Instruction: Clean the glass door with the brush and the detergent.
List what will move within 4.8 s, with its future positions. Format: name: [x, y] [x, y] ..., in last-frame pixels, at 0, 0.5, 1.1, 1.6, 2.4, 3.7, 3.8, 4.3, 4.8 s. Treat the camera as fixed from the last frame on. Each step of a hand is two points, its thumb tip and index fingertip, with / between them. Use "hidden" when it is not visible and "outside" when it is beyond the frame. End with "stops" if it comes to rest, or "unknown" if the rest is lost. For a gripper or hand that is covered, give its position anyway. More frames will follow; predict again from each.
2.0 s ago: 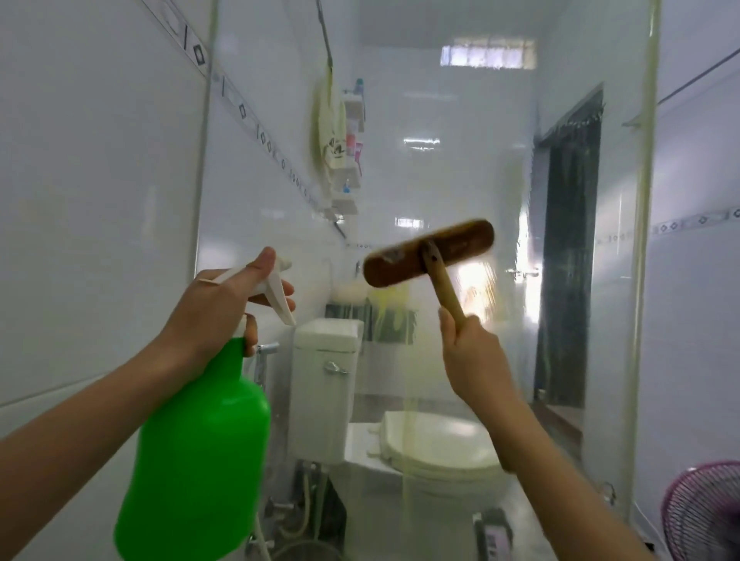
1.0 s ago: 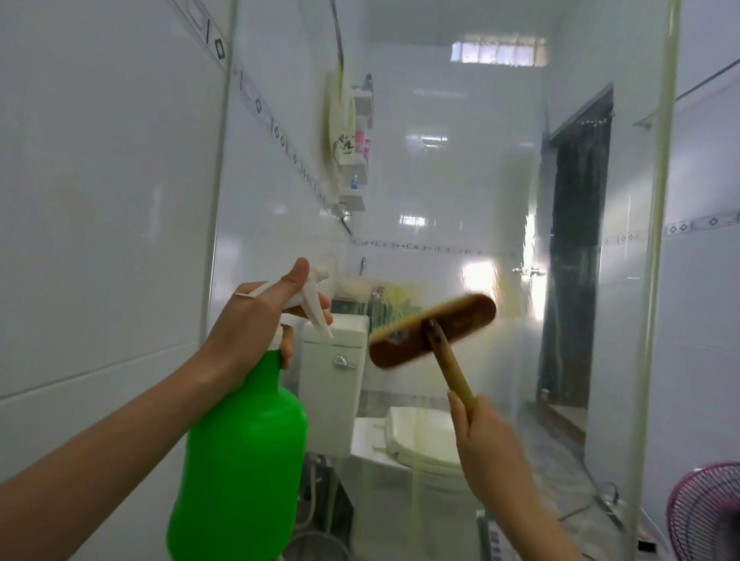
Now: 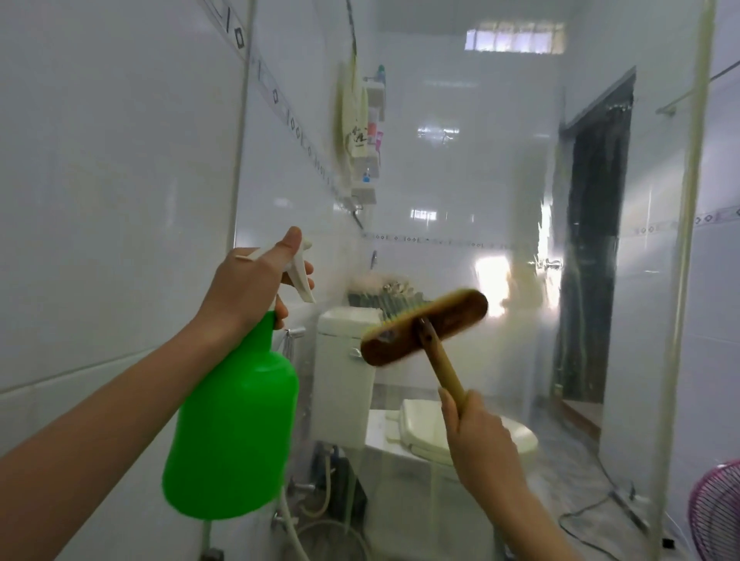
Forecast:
green spray bottle: [236, 412] [221, 401] [217, 399] [238, 404] [288, 431] [455, 389] [467, 382] [486, 379] [490, 421]
wooden scrub brush: [435, 346] [385, 303] [350, 221] [387, 227] [549, 272] [650, 267] [681, 207] [701, 144] [697, 203]
left hand: [295, 225]/[312, 270] [272, 207]/[291, 254] [260, 203]/[280, 252] [274, 209]/[299, 250] [318, 232]/[346, 258] [474, 208]/[495, 247] [482, 200]/[505, 234] [501, 203]/[517, 229] [506, 246]/[525, 281]
right hand: [439, 389]/[447, 409] [391, 345]/[403, 362] [360, 260]/[379, 274] [398, 267]/[413, 285] [543, 306]/[538, 346] [641, 299]/[627, 343] [670, 231]/[652, 276] [692, 165]/[679, 206] [688, 233]/[676, 277]

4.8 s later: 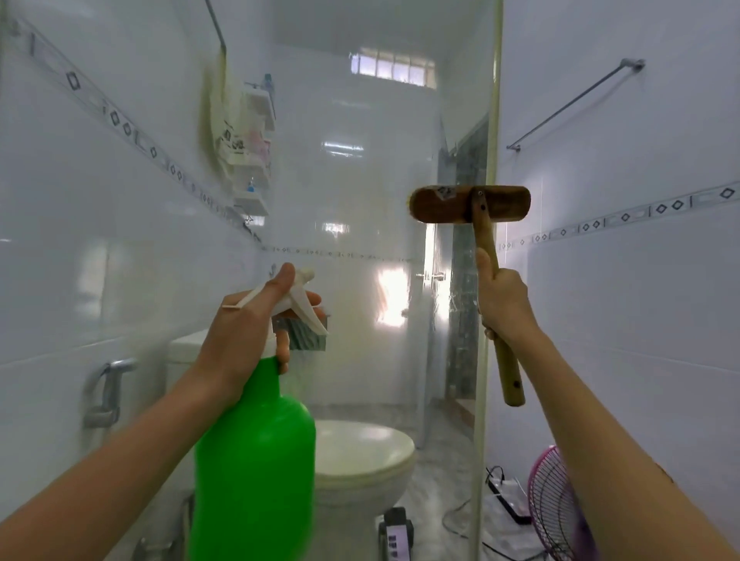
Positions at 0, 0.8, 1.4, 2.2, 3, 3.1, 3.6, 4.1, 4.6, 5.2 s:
green spray bottle: [257, 465] [203, 552] outside outside outside outside outside outside outside outside
wooden scrub brush: [482, 224] [475, 365] [353, 343] [301, 350] [273, 363] [226, 314] [161, 322] [281, 321] [358, 401] [349, 540]
left hand: [287, 264]/[318, 301] [249, 325]/[281, 360] [169, 333]/[207, 366] [62, 332]/[119, 362] outside outside outside [43, 362]/[87, 401] [144, 412]/[182, 426] outside
right hand: [478, 251]/[473, 290] [463, 404]/[456, 445] [364, 390]/[375, 411] [303, 400]/[318, 421] [273, 410]/[294, 436] [225, 356]/[252, 375] [164, 363]/[202, 382] [282, 376]/[295, 398] [366, 460]/[371, 475] outside

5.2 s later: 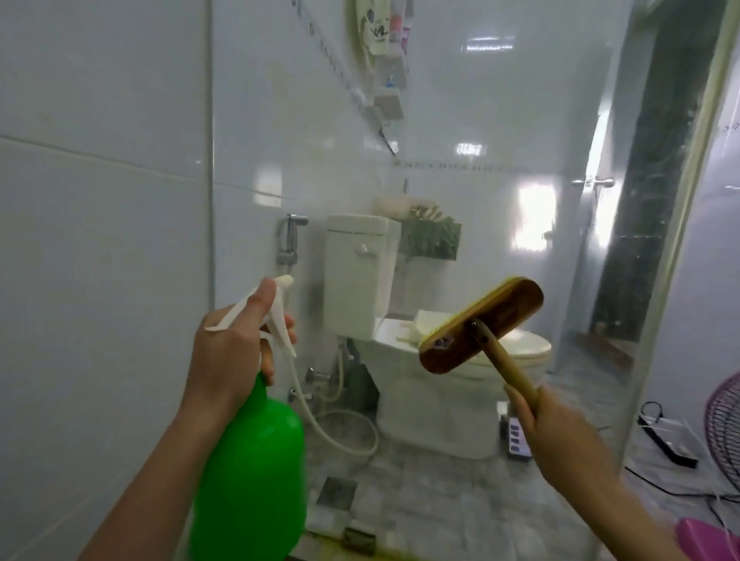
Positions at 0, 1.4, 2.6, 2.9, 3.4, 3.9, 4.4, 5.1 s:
green spray bottle: [252, 465] [228, 443] [167, 453] [163, 453] [149, 460] [127, 472] [150, 482] [219, 483]
wooden scrub brush: [490, 344] [435, 326] [340, 251] [330, 223] [314, 277] [260, 279] [291, 327] [439, 417]
left hand: [262, 278]/[292, 322] [221, 281]/[254, 302] [165, 282]/[197, 303] [156, 284]/[190, 309] [146, 285]/[175, 307] [140, 299]/[169, 325] [170, 317]/[192, 331] [247, 321]/[270, 346]
right hand: [508, 390]/[522, 411] [431, 368]/[434, 398] [343, 284]/[363, 311] [337, 258]/[356, 287] [324, 313]/[349, 335] [271, 308]/[299, 328] [303, 364]/[331, 377] [431, 464]/[433, 492]

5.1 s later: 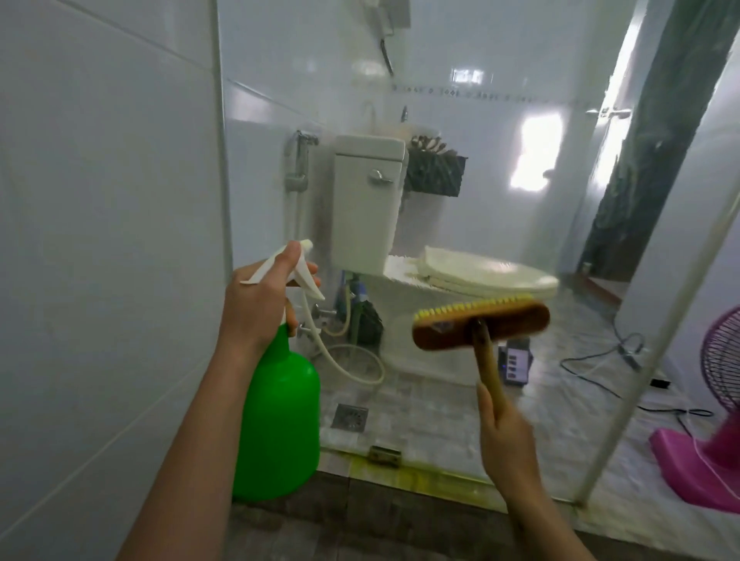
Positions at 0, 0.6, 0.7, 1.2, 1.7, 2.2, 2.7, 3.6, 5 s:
green spray bottle: [277, 407] [355, 402] [367, 405] [399, 416] [435, 414] [443, 409] [439, 403] [352, 389] [416, 528]
wooden scrub brush: [483, 344] [538, 363] [551, 292] [612, 271] [669, 302] [707, 224] [722, 177] [535, 312] [546, 427]
left hand: [290, 240]/[316, 269] [373, 235]/[393, 262] [391, 242]/[412, 270] [437, 248]/[458, 283] [463, 243]/[488, 273] [464, 237]/[488, 259] [459, 222]/[484, 257] [356, 212]/[383, 238] [419, 379]/[430, 408]
right hand: [479, 386]/[475, 412] [525, 403]/[516, 441] [537, 326]/[524, 368] [590, 307]/[577, 350] [646, 333]/[633, 378] [685, 258]/[668, 306] [693, 215]/[672, 266] [531, 352]/[521, 386] [545, 473]/[540, 498]

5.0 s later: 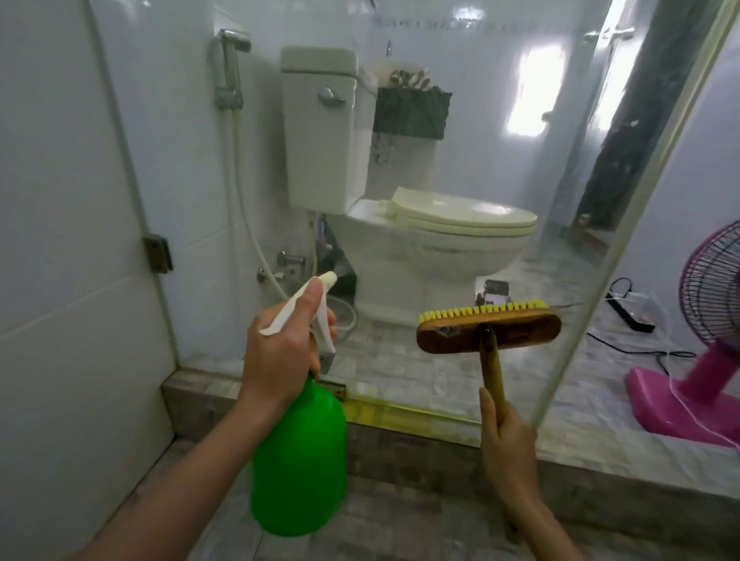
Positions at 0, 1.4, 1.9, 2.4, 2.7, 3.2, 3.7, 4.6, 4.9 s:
green spray bottle: [301, 437] [306, 516] [303, 528] [298, 531] [284, 520] [219, 527] [182, 545] outside outside
wooden scrub brush: [488, 349] [503, 401] [492, 444] [481, 430] [462, 241] [399, 315] [363, 350] [297, 350] [232, 326]
left hand: [311, 279]/[335, 317] [346, 347]/[369, 370] [345, 361]/[368, 372] [333, 366]/[355, 374] [317, 359]/[338, 378] [245, 355]/[267, 356] [214, 367]/[239, 376] [94, 389]/[130, 394] [63, 404]/[103, 410]
right hand: [481, 394]/[478, 421] [489, 436]/[481, 473] [482, 482]/[478, 523] [475, 465]/[473, 503] [444, 285]/[440, 325] [385, 357]/[383, 389] [353, 390]/[357, 421] [301, 392]/[313, 421] [233, 364]/[246, 391]

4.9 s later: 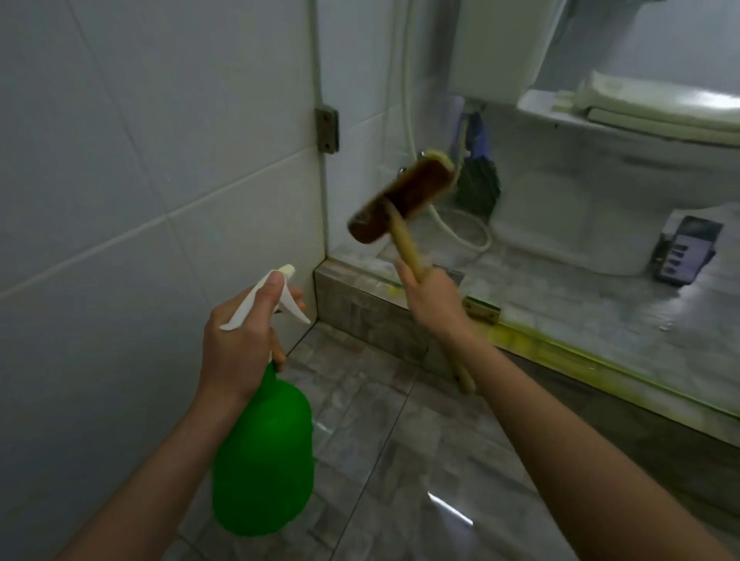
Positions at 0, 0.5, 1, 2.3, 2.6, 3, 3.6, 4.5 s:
green spray bottle: [265, 438] [262, 438] [298, 452] [425, 488] [384, 483] [369, 458] [377, 466] [396, 470]
wooden scrub brush: [399, 221] [439, 280] [530, 332] [663, 398] [608, 393] [653, 411] [617, 398] [708, 429]
left hand: [271, 267]/[304, 281] [271, 272]/[304, 284] [326, 290]/[350, 310] [514, 360]/[493, 404] [451, 339]/[461, 360] [415, 314]/[438, 339] [421, 324]/[443, 347] [438, 334]/[456, 346]
right hand: [396, 262]/[404, 292] [437, 319]/[446, 349] [522, 371]/[536, 411] [657, 419]/[632, 458] [595, 386]/[573, 413] [643, 402]/[624, 433] [603, 388]/[582, 425] [699, 420]/[683, 463]

